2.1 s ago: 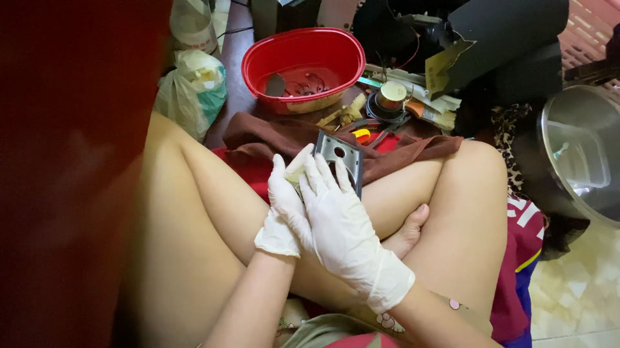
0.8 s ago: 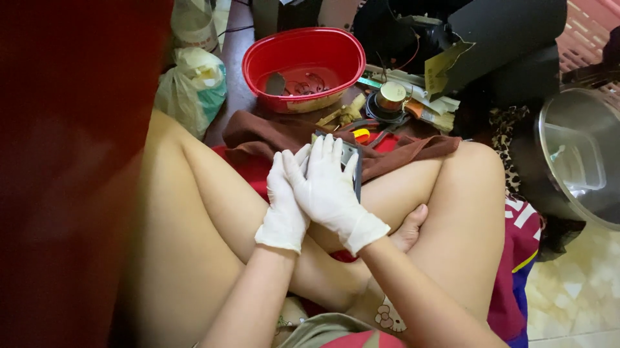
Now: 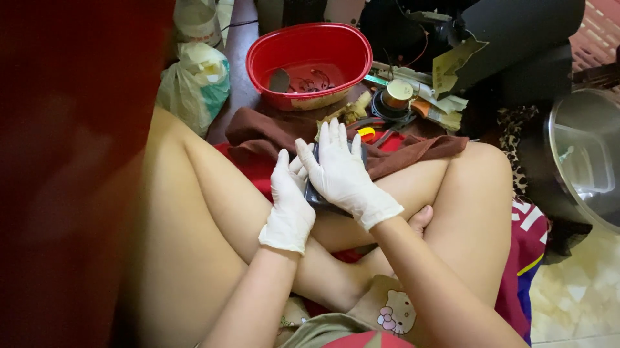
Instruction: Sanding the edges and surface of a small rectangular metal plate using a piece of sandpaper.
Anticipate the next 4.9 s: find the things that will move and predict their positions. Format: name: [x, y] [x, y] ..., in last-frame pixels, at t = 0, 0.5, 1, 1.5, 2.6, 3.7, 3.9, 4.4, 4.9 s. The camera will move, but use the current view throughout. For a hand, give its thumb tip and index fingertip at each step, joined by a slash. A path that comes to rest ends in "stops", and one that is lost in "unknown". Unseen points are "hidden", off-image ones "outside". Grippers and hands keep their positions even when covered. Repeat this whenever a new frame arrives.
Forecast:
rectangular metal plate with round holes: [334, 180] [334, 167] [335, 175] stops
small piece of sandpaper: [325, 128] [313, 143] [326, 154] [339, 155] [340, 156] [357, 158] stops
left hand: [281, 149]/[309, 146] [280, 145]/[308, 142] [279, 149]/[308, 145] [282, 145]/[309, 143] [286, 146]/[307, 143] [296, 151]/[313, 145] stops
right hand: [297, 145]/[323, 125] [289, 170]/[312, 138] [301, 173]/[328, 143] [317, 165]/[344, 140] [324, 172]/[345, 146] [335, 204]/[336, 198] [371, 171]/[365, 164] [430, 150]/[417, 144] [415, 86]/[415, 68]

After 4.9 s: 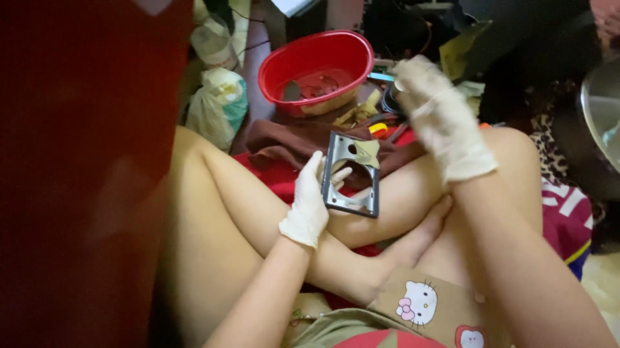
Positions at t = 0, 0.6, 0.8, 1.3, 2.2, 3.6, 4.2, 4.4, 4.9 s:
rectangular metal plate with round holes: [352, 175] [356, 174] [355, 174] [356, 171] [357, 174] [355, 176] [355, 183] [368, 180] [352, 120]
small piece of sandpaper: [366, 153] [366, 153] [368, 152] [367, 148] hidden hidden [374, 155] [388, 154] [382, 155]
left hand: [315, 155]/[333, 156] [322, 147]/[338, 150] [322, 147]/[340, 149] [331, 147]/[339, 151] [330, 149]/[335, 153] [329, 141]/[338, 149] [350, 162]/[347, 160] [362, 153]/[363, 155] [339, 97]/[343, 95]
right hand: [412, 77]/[412, 60] [397, 131]/[394, 121] [382, 135]/[382, 129] [355, 153]/[357, 129] [357, 172]/[356, 142] [360, 174]/[368, 146] [368, 165]/[389, 146] [381, 151]/[399, 145] [382, 149]/[385, 149]

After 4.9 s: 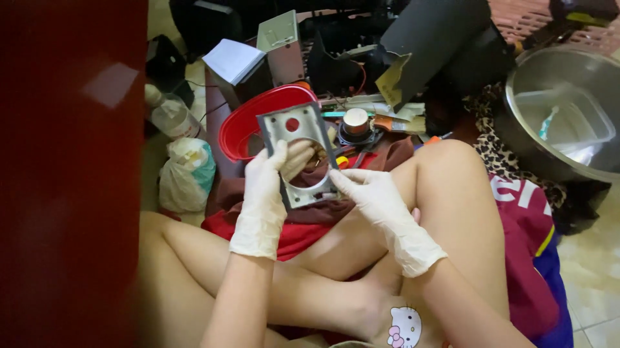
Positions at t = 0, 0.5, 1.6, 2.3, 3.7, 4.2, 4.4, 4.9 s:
rectangular metal plate with round holes: [299, 156] [310, 193] [329, 192] [336, 193] [325, 204] [323, 192] [312, 185] [292, 177]
small piece of sandpaper: [334, 181] [334, 167] [360, 172] [364, 171] [361, 173] [348, 181] [342, 185] [336, 196]
left hand: [282, 139]/[288, 135] [292, 173]/[301, 169] [308, 175]/[317, 180] [314, 174]/[325, 181] [309, 184]/[317, 189] [302, 174]/[313, 176] [289, 165]/[306, 168] [269, 166]/[280, 163]
right hand: [328, 178]/[334, 176] [329, 159]/[335, 162] [347, 152]/[349, 158] [351, 151]/[353, 153] [358, 151]/[363, 158] [340, 158]/[347, 161] [333, 165]/[338, 165] [322, 184]/[329, 180]

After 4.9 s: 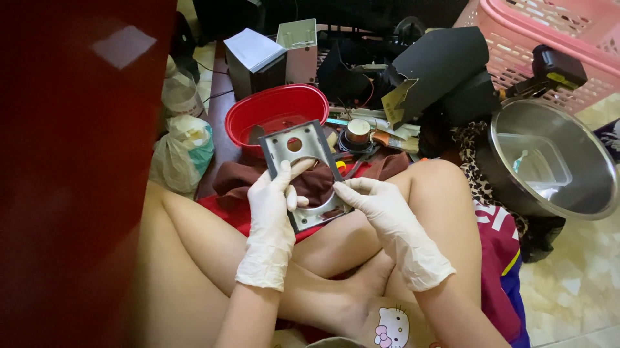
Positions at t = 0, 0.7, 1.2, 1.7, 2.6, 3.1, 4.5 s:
rectangular metal plate with round holes: [304, 176] [326, 190] [298, 177] [322, 188] [337, 183] [335, 185] [319, 159]
small piece of sandpaper: [344, 200] [353, 200] [344, 214] [348, 201] [356, 191] [362, 185] [347, 190]
left hand: [284, 162]/[293, 161] [306, 169]/[317, 172] [276, 163]/[284, 164] [304, 164]/[311, 169] [333, 167]/[334, 168] [326, 164]/[330, 171] [323, 158]/[321, 159]
right hand: [334, 186]/[338, 184] [343, 187]/[348, 190] [332, 204]/[336, 203] [337, 188]/[343, 189] [340, 197]/[362, 188] [334, 189]/[358, 176] [323, 196]/[338, 176]

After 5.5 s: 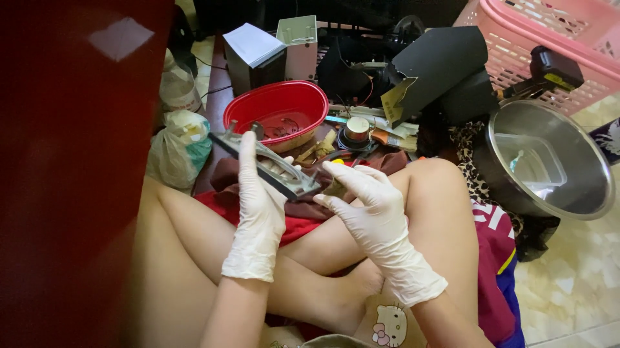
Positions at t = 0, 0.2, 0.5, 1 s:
rectangular metal plate with round holes: [266, 164] [286, 170] [295, 171] [297, 169]
small piece of sandpaper: [334, 188] [323, 199] [319, 206] [317, 216]
left hand: [243, 132]/[262, 145] [277, 127]/[289, 143] [288, 136]/[304, 158] [303, 133]/[315, 156]
right hand: [313, 198]/[326, 166] [297, 221]/[307, 177] [298, 229]/[308, 181] [304, 211]/[305, 192]

